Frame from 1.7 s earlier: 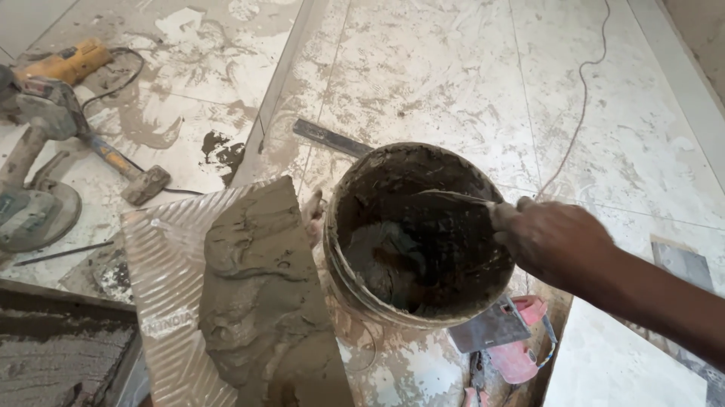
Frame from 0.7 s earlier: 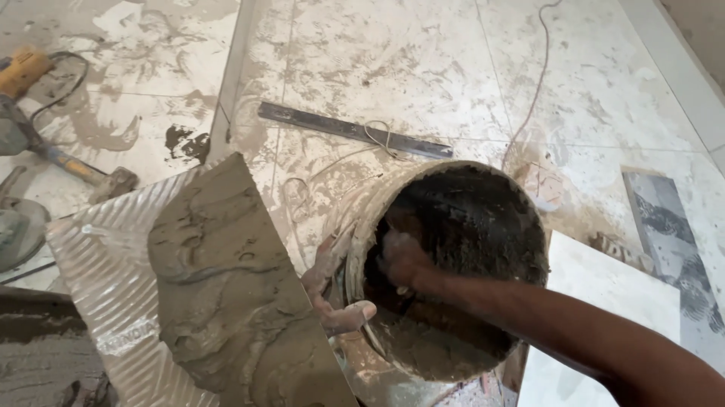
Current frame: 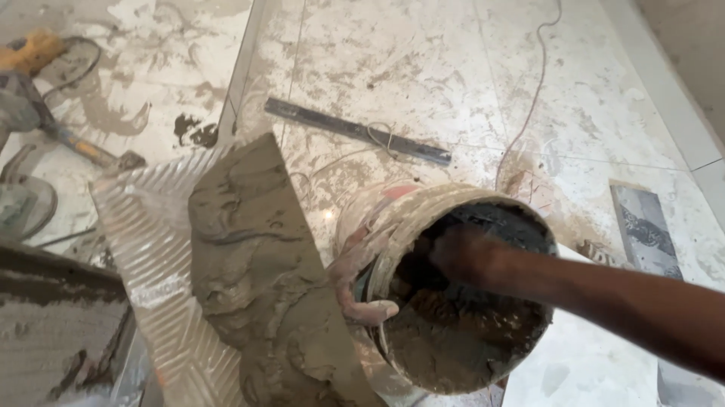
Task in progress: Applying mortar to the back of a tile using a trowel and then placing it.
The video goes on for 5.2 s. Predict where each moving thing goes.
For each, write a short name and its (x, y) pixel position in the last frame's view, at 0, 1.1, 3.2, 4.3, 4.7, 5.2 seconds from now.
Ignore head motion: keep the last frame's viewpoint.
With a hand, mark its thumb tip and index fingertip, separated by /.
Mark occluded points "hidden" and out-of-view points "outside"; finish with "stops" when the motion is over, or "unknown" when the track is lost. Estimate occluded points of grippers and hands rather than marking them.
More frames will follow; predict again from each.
long ribbed-back tile with mortar: (232, 288) (232, 288) (291, 336) (271, 344) (262, 368) (255, 402)
metal trowel: hidden hidden (373, 274) (250, 143) (329, 276) (375, 330)
mortar bucket: (447, 288) (456, 273) (382, 240) stops
left hand: (349, 358)/(335, 304) (349, 321)/(348, 283) outside outside outside outside/(231, 397)
right hand: (451, 263)/(454, 261) (431, 249)/(420, 237) (461, 339)/(462, 326) (301, 190)/(309, 218) (368, 332)/(385, 342) outside/(424, 406)

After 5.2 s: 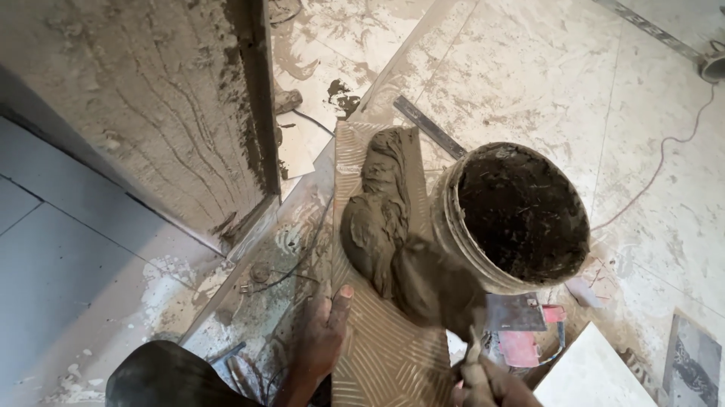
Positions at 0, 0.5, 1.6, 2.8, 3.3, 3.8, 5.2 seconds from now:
metal trowel: (446, 298) (446, 313) (421, 165) (451, 159) (448, 251) (445, 355) (378, 179)
left hand: (347, 289)/(325, 284) (349, 284)/(326, 281) (357, 296)/(329, 288) (346, 284)/(340, 282) (346, 272)/(326, 272) (352, 272)/(334, 268) (357, 293)/(337, 282)
right hand: (460, 369)/(457, 375) (484, 377)/(470, 384) (450, 177)/(472, 200) (474, 203)/(496, 205) unknown

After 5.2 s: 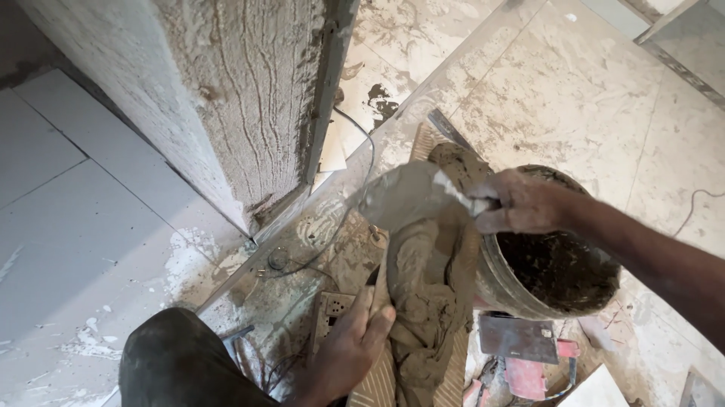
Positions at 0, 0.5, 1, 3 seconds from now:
long ribbed-back tile with mortar: (425, 283) (426, 289) (428, 295) (413, 312)
metal trowel: (421, 197) (449, 233) (481, 276) (534, 366)

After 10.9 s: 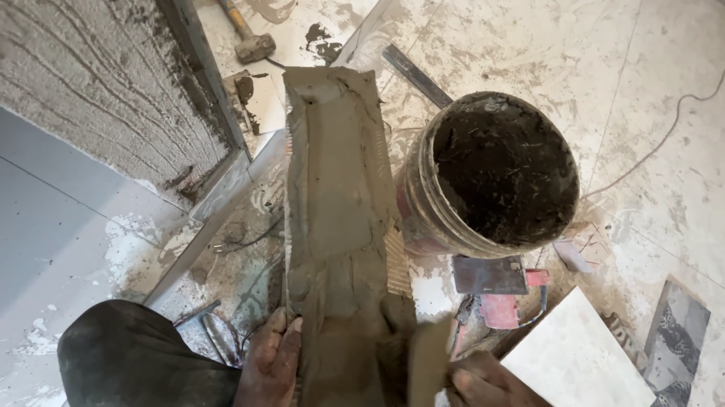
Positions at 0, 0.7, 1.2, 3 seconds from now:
long ribbed-back tile with mortar: (346, 237) (348, 241) (353, 249) (355, 262)
metal trowel: (431, 362) (457, 282) (471, 364) hidden
left hand: (300, 324)/(307, 313) (302, 329)/(308, 323) (310, 324)/(318, 317) (331, 310)/(336, 303)
right hand: (460, 405)/(450, 401) (491, 322)/(504, 342) outside unknown

